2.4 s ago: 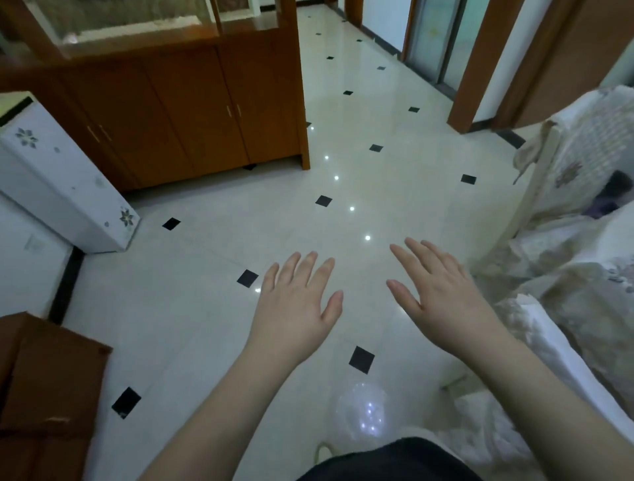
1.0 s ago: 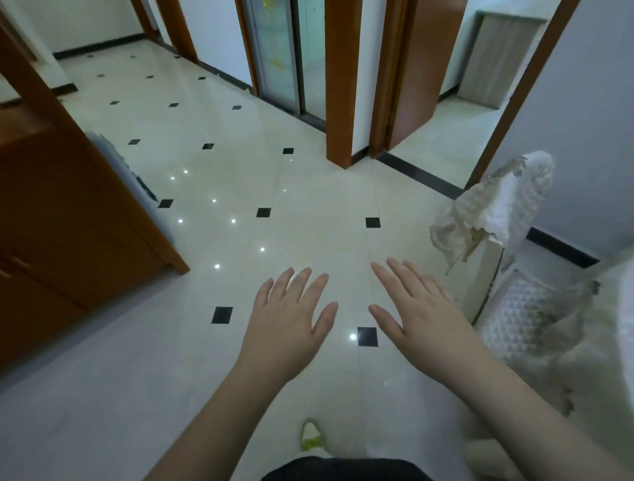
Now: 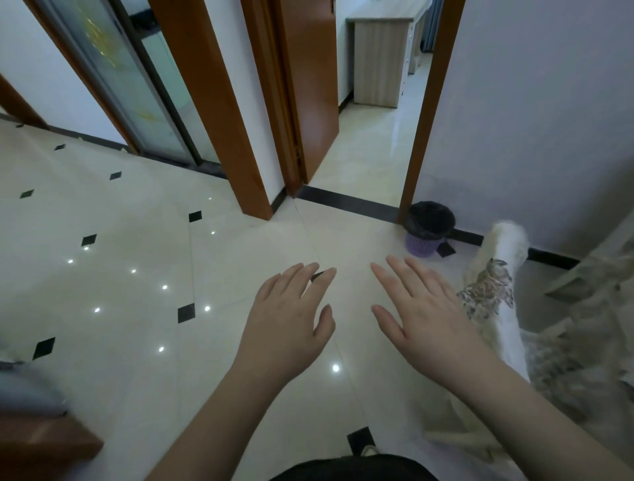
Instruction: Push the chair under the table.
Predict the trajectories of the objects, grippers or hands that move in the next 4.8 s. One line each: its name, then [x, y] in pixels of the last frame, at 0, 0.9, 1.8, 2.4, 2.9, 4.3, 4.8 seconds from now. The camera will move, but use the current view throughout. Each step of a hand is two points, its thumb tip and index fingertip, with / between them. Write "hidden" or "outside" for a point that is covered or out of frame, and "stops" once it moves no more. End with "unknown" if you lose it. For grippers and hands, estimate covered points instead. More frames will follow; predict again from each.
white chair with quilted floral cover: [609, 273] [609, 273] [609, 273] [609, 273] [609, 273] outside outside
left hand: [327, 307]/[327, 275] [361, 128]/[365, 115] [510, 89]/[520, 82] [590, 73]/[603, 73] outside outside outside
right hand: [377, 304]/[378, 269] [382, 134]/[395, 126] [527, 92]/[545, 91] [614, 84]/outside outside outside outside

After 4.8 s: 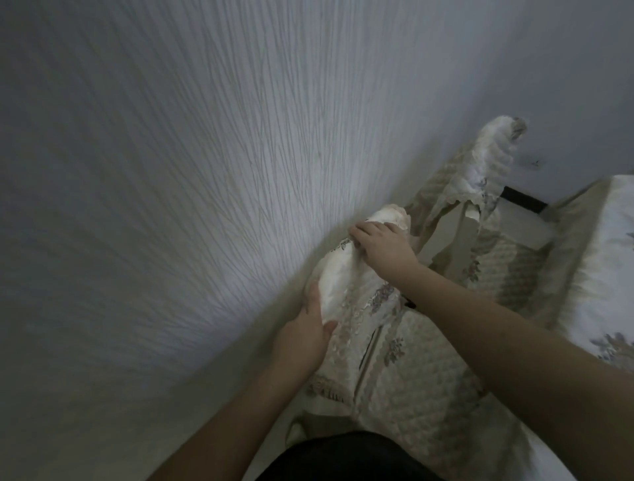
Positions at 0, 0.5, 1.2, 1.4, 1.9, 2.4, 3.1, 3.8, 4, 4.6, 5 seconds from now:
white chair with quilted floral cover: [371, 317] [371, 315] [369, 317] [369, 315] [367, 315] [399, 316] [406, 317] [404, 323] [404, 322] [417, 317] [418, 310]
left hand: [337, 316]/[313, 274] [326, 315]/[310, 326] [319, 319]/[309, 328] [315, 328]/[308, 333] [342, 354]/[301, 321] [378, 345]/[352, 303] [408, 315]/[383, 294] [403, 325]/[383, 318] [419, 339]/[394, 327] [457, 271]/[430, 256] [432, 277]/[434, 257]
right hand: [367, 247]/[353, 231] [382, 252]/[376, 253] [369, 243]/[365, 244] [364, 251]/[353, 237] [358, 254]/[348, 241] [412, 242]/[403, 230] [438, 260]/[456, 224] [418, 239]/[454, 222] [418, 243]/[466, 234] [373, 354]/[419, 333] [372, 358]/[403, 330]

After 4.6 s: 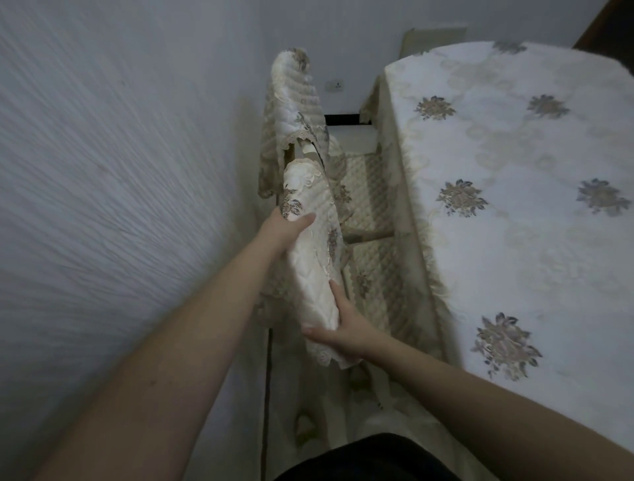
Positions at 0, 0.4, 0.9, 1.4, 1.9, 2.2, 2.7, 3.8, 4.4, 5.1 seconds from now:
white chair with quilted floral cover: [327, 263] [325, 257] [325, 253] [321, 257] [318, 257] [319, 257] [322, 257] [325, 260] [428, 364] [428, 364]
left hand: [320, 209]/[295, 209] [307, 227]/[299, 208] [304, 223]/[297, 207] [297, 226]/[291, 208] [293, 225]/[287, 207] [293, 228]/[288, 207] [303, 224]/[298, 204] [307, 224]/[291, 208] [330, 271]/[321, 238] [625, 475]/[612, 417]
right hand: [298, 329]/[326, 279] [303, 331]/[313, 287] [296, 331]/[315, 280] [288, 333]/[311, 288] [277, 334]/[304, 284] [281, 336]/[309, 285] [290, 333]/[314, 285] [296, 339]/[314, 286] [413, 357]/[427, 313] outside

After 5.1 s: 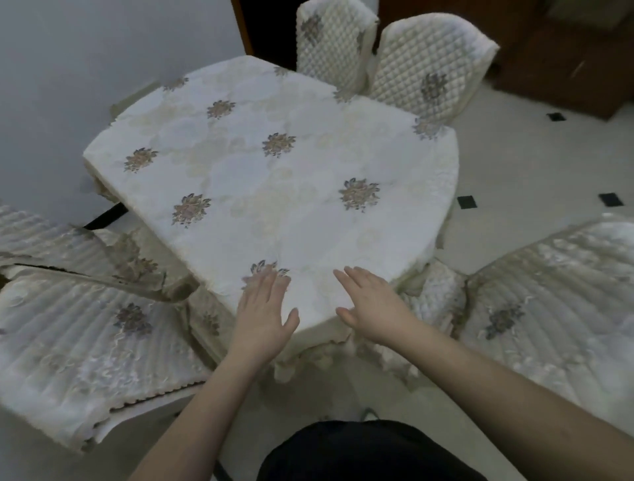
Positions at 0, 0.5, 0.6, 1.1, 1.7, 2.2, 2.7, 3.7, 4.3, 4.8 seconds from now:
white chair with quilted floral cover: [535, 317] [535, 317] [535, 317] [535, 317] [535, 317] [535, 317] [519, 325] [517, 338] stops
left hand: [295, 310]/[288, 281] [391, 320]/[390, 290] [408, 329]/[408, 300] [538, 339]/[521, 298] outside/[584, 308] outside/[625, 299] [604, 397]/[571, 362] [574, 413]/[567, 401] [566, 418]/[559, 403] [576, 422]/[576, 408]
right hand: [337, 306]/[337, 267] [457, 326]/[473, 289] [479, 334]/[496, 297] [619, 331]/[628, 293] outside outside outside/[611, 252] outside/[627, 269] outside/[628, 278] outside/[613, 278]

